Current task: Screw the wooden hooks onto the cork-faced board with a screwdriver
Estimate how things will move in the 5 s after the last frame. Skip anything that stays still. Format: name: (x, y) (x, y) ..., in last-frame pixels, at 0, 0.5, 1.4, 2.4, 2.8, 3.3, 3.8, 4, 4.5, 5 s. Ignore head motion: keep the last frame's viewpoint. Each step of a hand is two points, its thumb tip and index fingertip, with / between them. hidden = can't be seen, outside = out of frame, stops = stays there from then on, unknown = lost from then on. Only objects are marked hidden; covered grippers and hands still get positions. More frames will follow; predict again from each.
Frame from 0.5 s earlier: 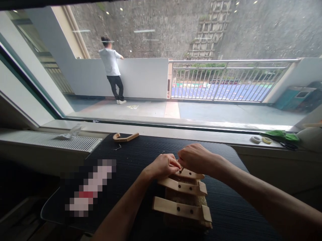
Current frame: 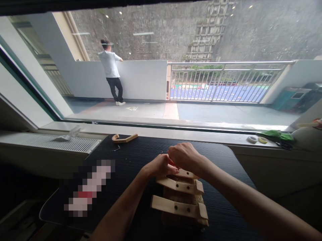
right hand: (175, 155)/(176, 159) (179, 154)/(180, 158) (175, 157)/(178, 160) (176, 157)/(181, 161) (179, 156)/(184, 161) (179, 155)/(184, 160) (180, 157)/(182, 161) (177, 156)/(182, 161) (177, 157)/(181, 160) (179, 155)/(184, 159)

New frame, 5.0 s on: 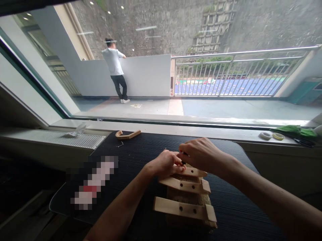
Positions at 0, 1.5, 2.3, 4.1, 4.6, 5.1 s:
small screwdriver with dark handle: (184, 159) (182, 158) (185, 161) (246, 206) (250, 210) (247, 207)
right hand: (182, 152)/(188, 157) (181, 156)/(186, 160) (184, 152)/(190, 160) (259, 213)/(242, 201) (267, 218)/(245, 202) (259, 216)/(246, 202)

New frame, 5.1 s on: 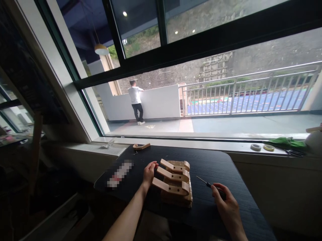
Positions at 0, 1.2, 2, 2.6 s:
small screwdriver with dark handle: (210, 185) (158, 159) stops
cork-faced board with wooden hooks: (176, 183) (167, 185) (165, 182) (165, 182)
left hand: (156, 162)/(158, 162) (157, 165)/(160, 169) (160, 165)/(161, 170) (138, 164)/(138, 159)
right hand: (212, 187)/(213, 185) (159, 159)/(159, 162) stops

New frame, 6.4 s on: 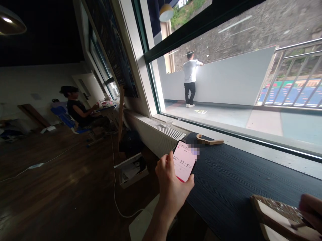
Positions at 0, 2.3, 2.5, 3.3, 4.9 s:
small screwdriver with dark handle: hidden hidden hidden (316, 224) outside
smartphone with lit screen: (183, 161) (188, 172) stops
left hand: (186, 173)/(174, 152) (184, 186)/(182, 177) (182, 186)/(180, 176) (192, 190)/(184, 169) unknown

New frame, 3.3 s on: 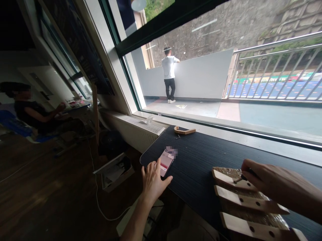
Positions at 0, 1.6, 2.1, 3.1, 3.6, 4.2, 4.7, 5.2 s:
small screwdriver with dark handle: (245, 176) (247, 170) (248, 174) (246, 171) (249, 170) (254, 169) (249, 168) (251, 169)
right hand: (243, 173)/(251, 180) (247, 166)/(247, 169) (247, 167)/(251, 171) (244, 165)/(244, 167) (249, 167)/(250, 169) (257, 170)/(249, 170) (247, 167)/(245, 169) (251, 168)/(247, 168)

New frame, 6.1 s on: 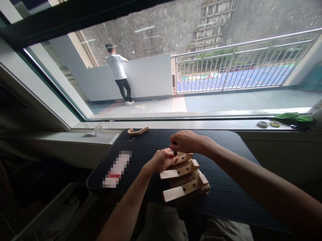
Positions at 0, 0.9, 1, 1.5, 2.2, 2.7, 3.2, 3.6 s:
right hand: (173, 146)/(175, 148) (174, 147)/(176, 149) (173, 147)/(176, 149) (172, 144)/(175, 147) (171, 148)/(174, 151) (170, 152)/(173, 151) (172, 152)/(172, 153) (170, 150)/(173, 150)

